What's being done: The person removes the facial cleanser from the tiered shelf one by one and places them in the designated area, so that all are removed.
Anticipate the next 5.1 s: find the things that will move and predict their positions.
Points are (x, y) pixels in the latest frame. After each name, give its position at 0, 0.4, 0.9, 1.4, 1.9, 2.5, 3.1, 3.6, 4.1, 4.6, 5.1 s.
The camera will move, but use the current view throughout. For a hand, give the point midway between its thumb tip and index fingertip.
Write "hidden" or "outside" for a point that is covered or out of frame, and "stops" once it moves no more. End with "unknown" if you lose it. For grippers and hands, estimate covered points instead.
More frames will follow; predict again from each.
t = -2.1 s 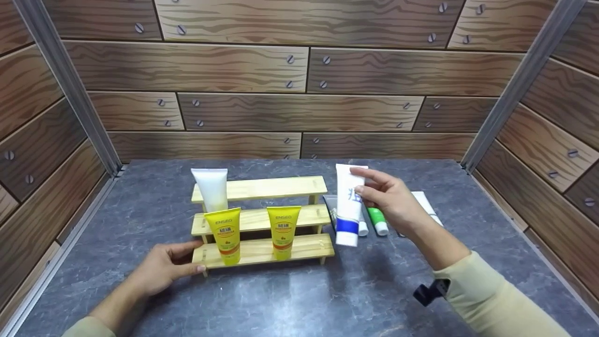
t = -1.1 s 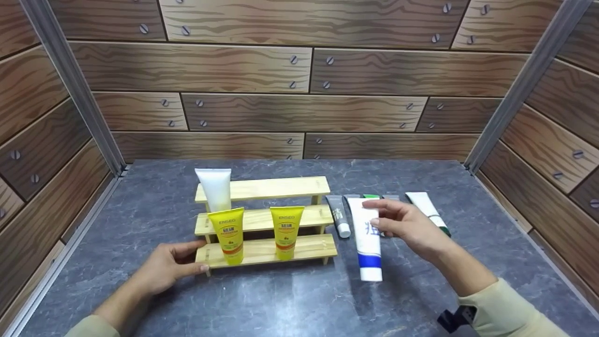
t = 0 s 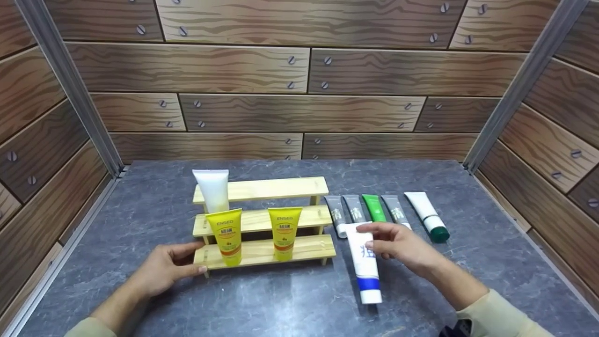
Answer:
white cleanser tube with blue band: (365, 263) (364, 267) (360, 272) (359, 276) stops
right hand: (368, 240) (366, 244) (363, 249) (360, 253) (357, 252) (356, 252) (358, 253) (360, 254) (358, 257) (363, 256) (364, 232)

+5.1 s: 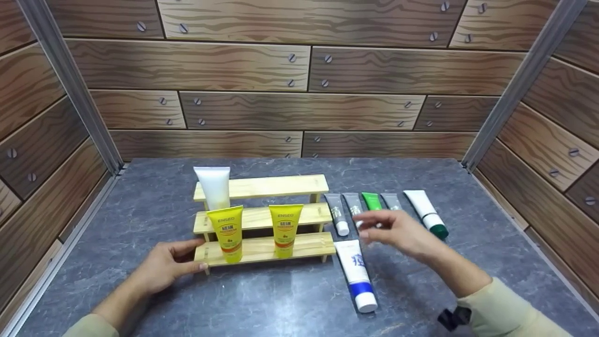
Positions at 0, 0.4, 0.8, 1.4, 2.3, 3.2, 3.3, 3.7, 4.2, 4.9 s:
white cleanser tube with dark green cap: (216, 194) (216, 194) (216, 194) (216, 194) (217, 194) (248, 181) (255, 174) (286, 159) (330, 154) (370, 185)
right hand: (364, 229) (340, 189) (287, 160) (233, 168) (225, 195) (258, 165) (265, 160) (299, 142) (345, 130) (379, 157)

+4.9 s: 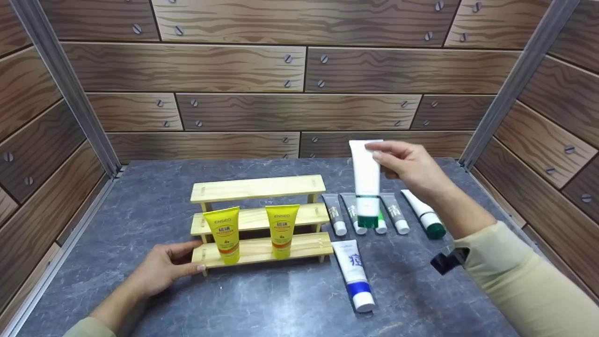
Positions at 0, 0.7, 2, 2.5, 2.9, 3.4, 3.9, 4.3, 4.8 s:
white cleanser tube with dark green cap: (367, 184) (383, 228) (390, 264) (387, 270) (385, 271) (383, 272) stops
right hand: (375, 156) (386, 198) (389, 235) (385, 240) (382, 240) (380, 242) (378, 242) stops

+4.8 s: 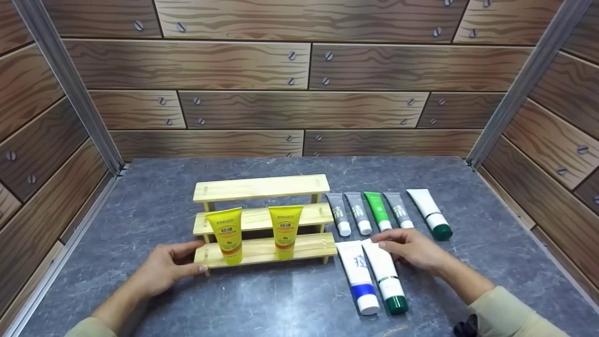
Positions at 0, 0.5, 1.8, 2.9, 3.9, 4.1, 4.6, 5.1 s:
right hand: (380, 244) (383, 244) (386, 247) (401, 230) (334, 214) (320, 220) (300, 229) (293, 235)

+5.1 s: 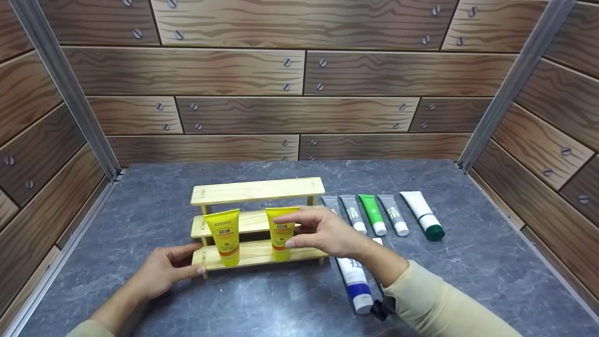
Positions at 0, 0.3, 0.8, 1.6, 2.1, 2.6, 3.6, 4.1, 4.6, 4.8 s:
yellow cleanser tube with orange stripe: (282, 233) (282, 234) (283, 237) (309, 233) (338, 221) (369, 214) (408, 232) (417, 243) (417, 253) (417, 255)
right hand: (289, 235) (289, 240) (289, 234) (316, 220) (346, 208) (376, 202) (413, 217) (419, 228) (418, 236) (417, 239)

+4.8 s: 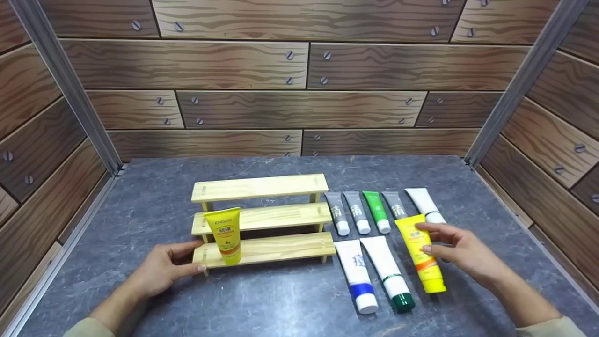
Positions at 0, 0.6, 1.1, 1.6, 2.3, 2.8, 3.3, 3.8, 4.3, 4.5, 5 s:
yellow cleanser tube with orange stripe: (422, 255) (423, 261) (422, 265) stops
right hand: (423, 238) (421, 246) (421, 249) (421, 250) (418, 251) (420, 251) (424, 252) (426, 251) (432, 243) (429, 233) (369, 214)

